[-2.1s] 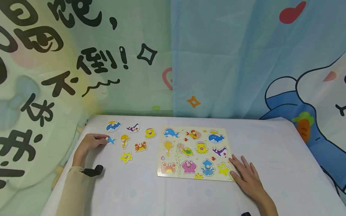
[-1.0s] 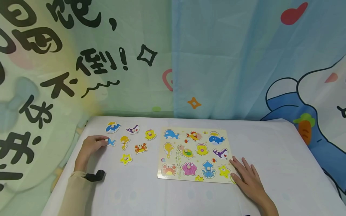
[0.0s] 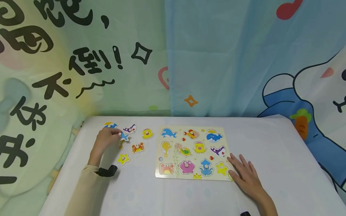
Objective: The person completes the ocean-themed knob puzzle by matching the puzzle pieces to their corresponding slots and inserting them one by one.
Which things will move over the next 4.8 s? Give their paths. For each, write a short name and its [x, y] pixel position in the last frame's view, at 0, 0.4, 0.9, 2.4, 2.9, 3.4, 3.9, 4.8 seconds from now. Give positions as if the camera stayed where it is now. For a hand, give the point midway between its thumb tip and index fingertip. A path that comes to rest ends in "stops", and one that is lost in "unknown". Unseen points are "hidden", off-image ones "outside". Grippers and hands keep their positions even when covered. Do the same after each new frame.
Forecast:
light blue dolphin puzzle piece: [123, 136] [143, 133] [167, 132] [171, 134] [170, 134] stops
left hand: [130, 134] [150, 131] [170, 130] [177, 131] [178, 133] [177, 134] [150, 143] [130, 159]

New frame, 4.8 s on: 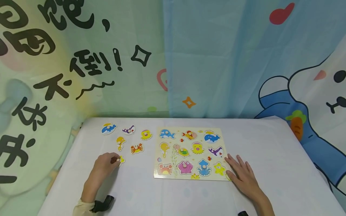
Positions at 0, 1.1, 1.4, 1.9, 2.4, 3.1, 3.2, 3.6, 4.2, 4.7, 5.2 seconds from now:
yellow starfish puzzle piece: [121, 160] [120, 161] [120, 161] [124, 162] [143, 166] [172, 172] [178, 173] [200, 176] [220, 170] stops
left hand: [129, 159] [129, 160] [129, 160] [132, 161] [152, 166] [178, 170] [184, 171] [205, 173] [223, 166] stops

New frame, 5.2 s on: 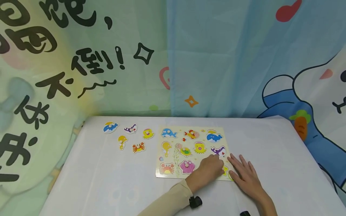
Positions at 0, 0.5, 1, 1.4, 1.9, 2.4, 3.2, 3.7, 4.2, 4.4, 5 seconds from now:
orange crab puzzle piece: [138, 148] [138, 148] [138, 148] [138, 148] [138, 148] [138, 148] [141, 147] [145, 149] [160, 157] [163, 158] [170, 169]
left hand: [228, 167] [228, 167] [228, 166] [228, 163] [211, 152] [187, 142] [149, 142] [152, 148] [166, 155] [169, 157] [176, 166]

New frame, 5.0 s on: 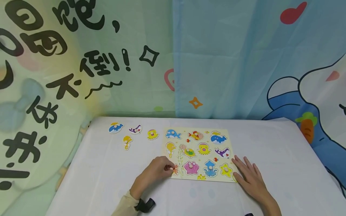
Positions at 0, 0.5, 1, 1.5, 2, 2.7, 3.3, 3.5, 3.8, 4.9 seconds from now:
left hand: [180, 167] [180, 167] [180, 167] [180, 167] [180, 166] [181, 166] [181, 163] [170, 150] [130, 126] [126, 126]

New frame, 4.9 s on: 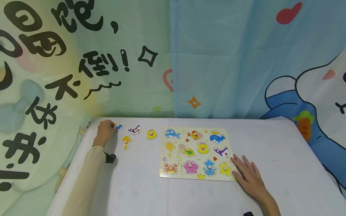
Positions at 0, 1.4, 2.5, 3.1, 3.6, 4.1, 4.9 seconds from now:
blue whale puzzle piece with yellow spout: [117, 127] [118, 127] [140, 123] [156, 124] [164, 125] [171, 128] [180, 132]
left hand: [125, 127] [125, 127] [146, 125] [162, 124] [169, 125] [175, 127] [182, 132]

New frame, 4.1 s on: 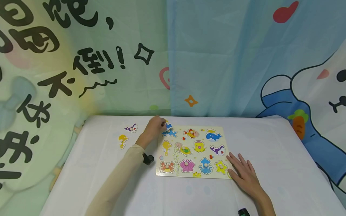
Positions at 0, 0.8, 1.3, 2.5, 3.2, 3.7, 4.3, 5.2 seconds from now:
blue whale puzzle piece with yellow spout: [168, 127] [176, 130] [183, 134] [200, 137] [212, 136] [216, 136] stops
left hand: [172, 126] [179, 130] [185, 133] [201, 136] [212, 136] [219, 135] stops

